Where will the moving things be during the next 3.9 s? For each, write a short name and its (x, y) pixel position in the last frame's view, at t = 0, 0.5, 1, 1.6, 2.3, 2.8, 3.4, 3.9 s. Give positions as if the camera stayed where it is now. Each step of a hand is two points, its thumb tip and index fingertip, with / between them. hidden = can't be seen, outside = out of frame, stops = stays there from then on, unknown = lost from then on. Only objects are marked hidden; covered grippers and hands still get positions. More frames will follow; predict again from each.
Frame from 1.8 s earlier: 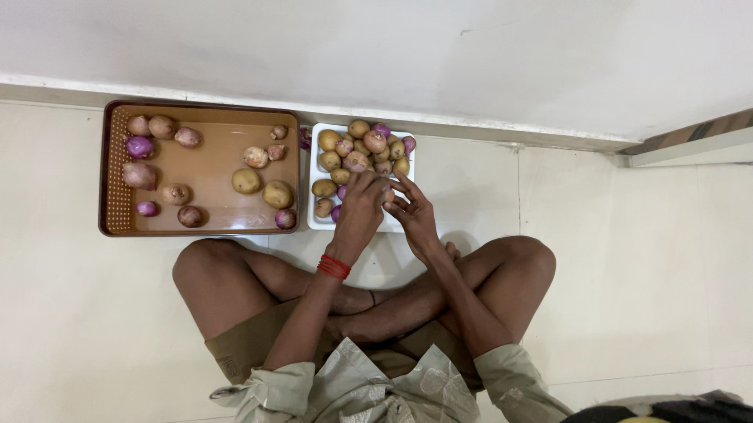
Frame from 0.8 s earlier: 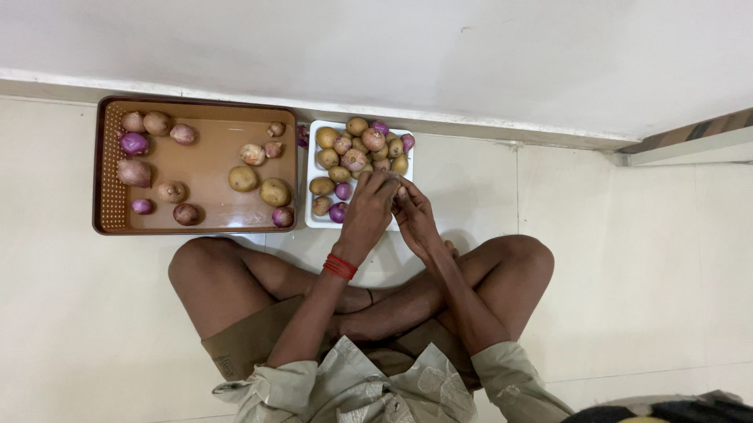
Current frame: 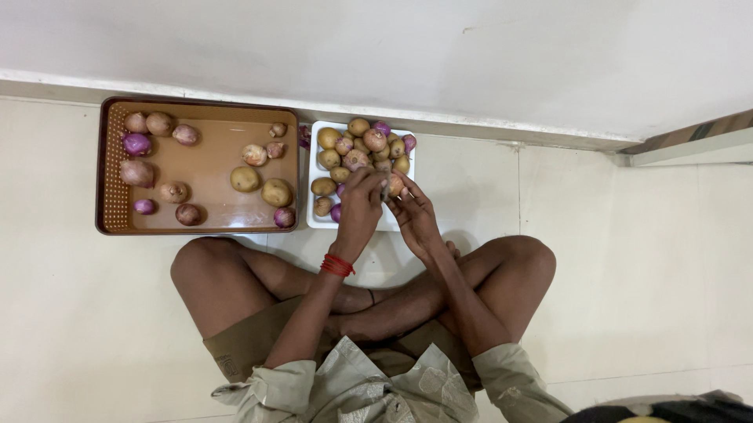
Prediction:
small grey scrubbing cloth: (385, 189) (390, 189) hidden hidden (376, 188) (386, 186) (399, 184) (396, 184)
left hand: (379, 185)/(387, 175) (380, 193)/(392, 178) (380, 197)/(394, 180) (381, 210)/(396, 188) (374, 185)/(385, 170) (387, 199)/(390, 176) (388, 219)/(407, 192) (386, 217)/(408, 190)
right hand: (404, 188)/(393, 172) (408, 187)/(391, 179) (395, 194)/(401, 167) (388, 203)/(403, 165) (402, 192)/(392, 179) (407, 186)/(396, 174) stops

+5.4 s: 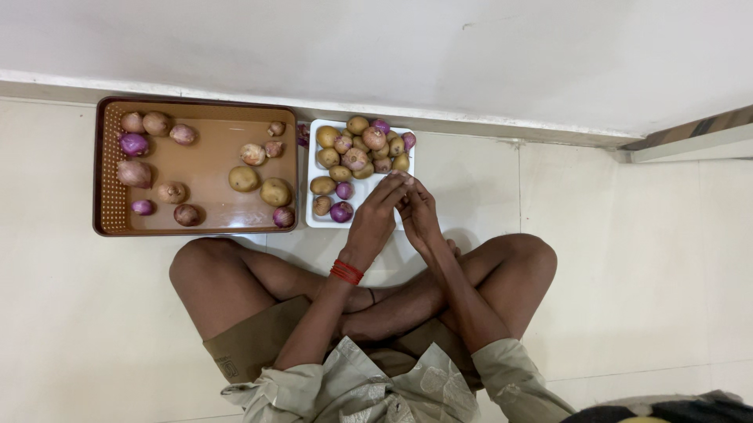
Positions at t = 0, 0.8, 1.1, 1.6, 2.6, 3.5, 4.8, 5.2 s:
left hand: (388, 205)/(407, 185) (385, 180)/(389, 169) (395, 203)/(411, 180) (398, 204)/(411, 185) (402, 205)/(413, 183) (386, 194)/(399, 177) stops

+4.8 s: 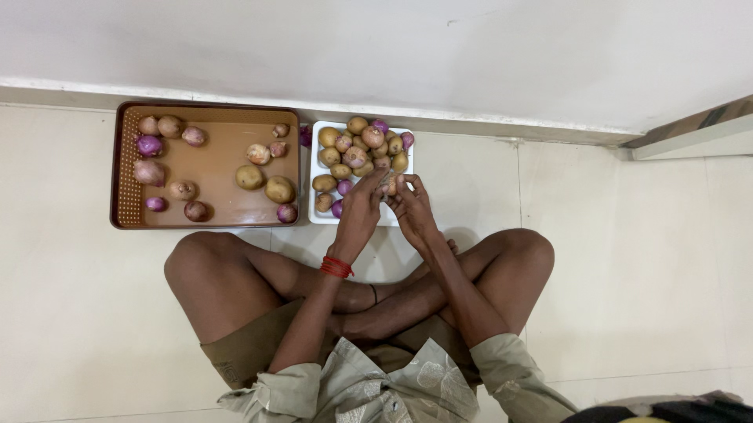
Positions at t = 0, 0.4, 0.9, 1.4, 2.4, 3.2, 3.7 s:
small pale brown onion: (392, 186) (393, 186) (394, 185) (383, 188) (374, 189) (387, 189) (387, 190)
small grey scrubbing cloth: (384, 184) (385, 186) (386, 187) (380, 186) (367, 185) hidden hidden
right hand: (403, 178)/(398, 179) (404, 179)/(399, 182) (400, 182)/(391, 177) (394, 185)/(388, 182) (387, 190)/(381, 178) (396, 182)/(388, 183) (399, 184)/(390, 187)

